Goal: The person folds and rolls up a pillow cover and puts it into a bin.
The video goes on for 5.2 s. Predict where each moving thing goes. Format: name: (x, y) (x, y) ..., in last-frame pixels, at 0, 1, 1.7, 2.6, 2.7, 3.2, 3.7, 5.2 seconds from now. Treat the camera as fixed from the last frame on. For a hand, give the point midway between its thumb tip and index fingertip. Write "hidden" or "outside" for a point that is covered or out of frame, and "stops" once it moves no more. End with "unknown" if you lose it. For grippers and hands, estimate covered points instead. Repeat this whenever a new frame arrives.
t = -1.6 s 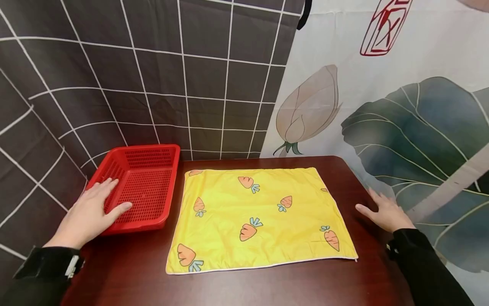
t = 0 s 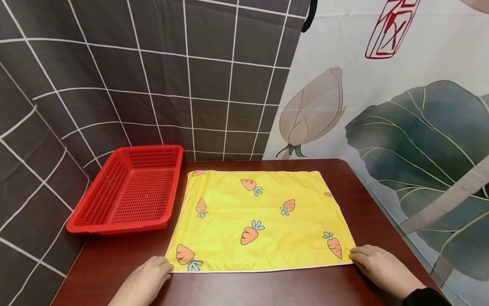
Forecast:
yellow carrot-print pillow cover: (259, 218) (259, 218) (259, 217) (261, 221) (261, 221) (261, 224) (262, 230) (262, 220)
left hand: (174, 277) (171, 273) (174, 263) (175, 269) (174, 268) (169, 266) (161, 266) (161, 200)
right hand: (356, 265) (356, 259) (357, 259) (363, 259) (364, 259) (369, 263) (375, 266) (371, 197)

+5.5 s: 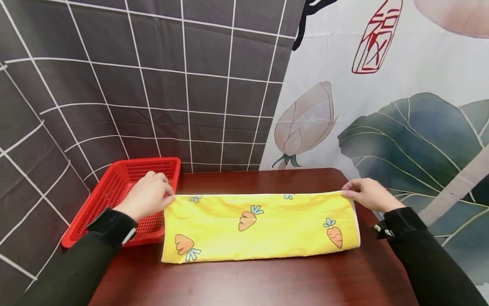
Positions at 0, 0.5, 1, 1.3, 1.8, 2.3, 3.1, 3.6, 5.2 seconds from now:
left hand: (174, 200) (183, 205) (189, 205) (193, 207) (198, 252) (184, 272) (172, 275) (173, 274) unknown
right hand: (347, 195) (330, 200) (328, 202) (330, 202) (325, 222) (336, 252) (343, 255) (347, 256) (330, 204)

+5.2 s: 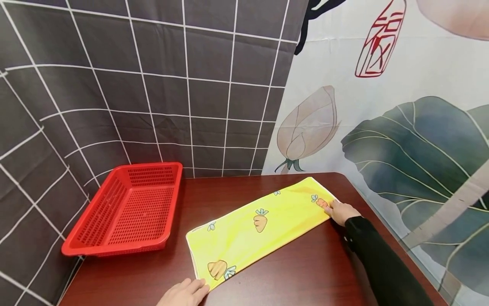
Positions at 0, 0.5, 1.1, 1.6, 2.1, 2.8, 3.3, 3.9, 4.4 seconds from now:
right hand: (334, 209) (335, 204) (330, 200) (267, 243) (230, 289) (233, 299) (236, 300) (238, 301) (236, 297)

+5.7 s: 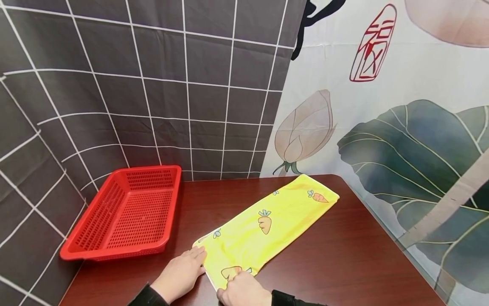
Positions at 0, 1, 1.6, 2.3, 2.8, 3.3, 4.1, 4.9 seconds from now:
left hand: (208, 264) (209, 271) (210, 278) (211, 277) (210, 271) (209, 271) (211, 266) (209, 260)
right hand: (227, 303) outside (239, 305) (244, 296) (240, 302) outside outside outside

